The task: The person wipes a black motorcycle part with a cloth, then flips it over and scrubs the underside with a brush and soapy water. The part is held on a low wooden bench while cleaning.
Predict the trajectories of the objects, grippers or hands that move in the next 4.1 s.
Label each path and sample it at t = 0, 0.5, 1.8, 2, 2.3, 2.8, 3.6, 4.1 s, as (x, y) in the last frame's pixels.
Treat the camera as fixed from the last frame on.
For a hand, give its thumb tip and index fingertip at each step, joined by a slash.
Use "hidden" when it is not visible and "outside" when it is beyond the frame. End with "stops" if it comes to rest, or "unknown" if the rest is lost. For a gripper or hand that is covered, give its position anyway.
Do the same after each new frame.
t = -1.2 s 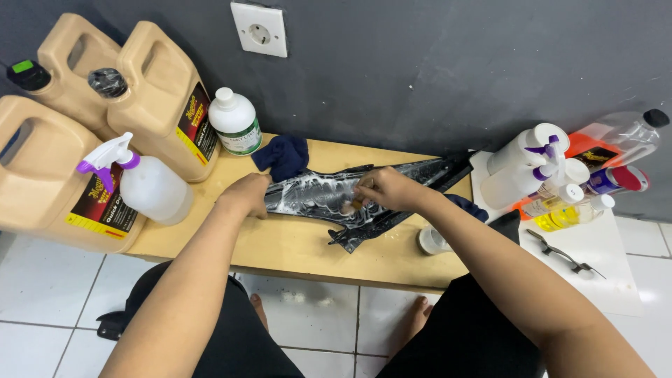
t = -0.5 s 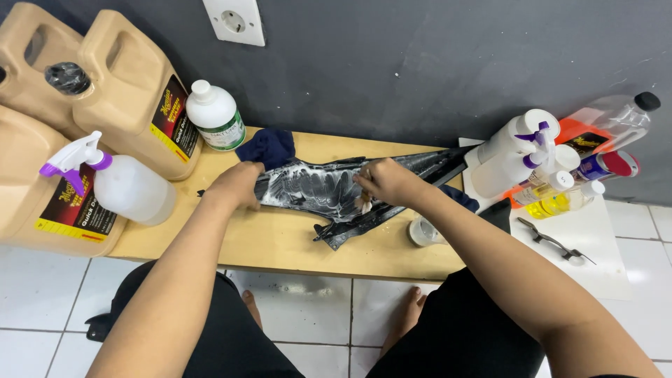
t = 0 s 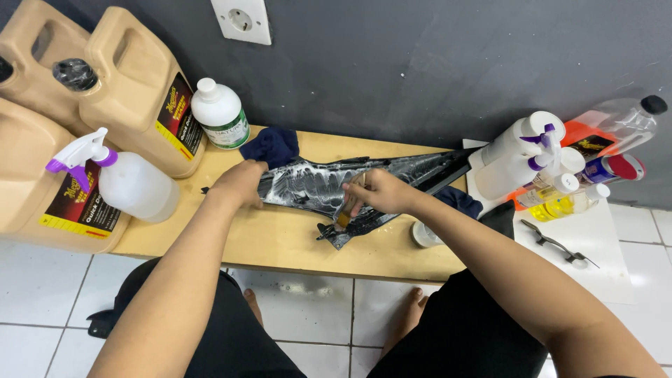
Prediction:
small detailing brush: (348, 208) (359, 197) (349, 168) (364, 163) (358, 167) (349, 172) (333, 182) (401, 165)
left hand: (257, 208)/(265, 171) (257, 208)/(264, 170) (255, 215)/(262, 181) (254, 215)/(261, 181) (255, 215)/(261, 181) (257, 217)/(261, 185) (253, 218)/(260, 185) (245, 217)/(256, 184)
right hand: (345, 185)/(346, 204) (349, 187)/(355, 199) (349, 167)/(345, 164) (359, 166)/(359, 165) (355, 172)/(354, 171) (349, 177)/(347, 176) (328, 182)/(327, 184) (400, 163)/(400, 164)

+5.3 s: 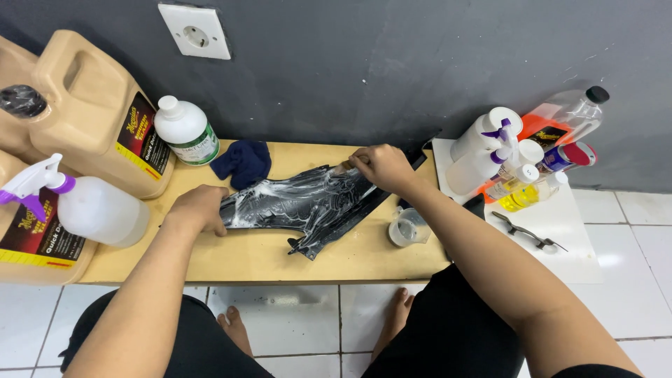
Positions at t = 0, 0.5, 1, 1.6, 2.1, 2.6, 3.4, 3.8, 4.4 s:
small detailing brush: (351, 164) (357, 156) (373, 155) (400, 152) (420, 145) (402, 163) (379, 188) (382, 185) (366, 208)
right hand: (353, 158)/(353, 161) (360, 149)/(358, 152) (376, 143)/(378, 149) (397, 148)/(398, 149) (418, 139)/(426, 142) (398, 151)/(403, 159) (375, 180)/(381, 190) (379, 175)/(379, 181) (361, 198)/(364, 202)

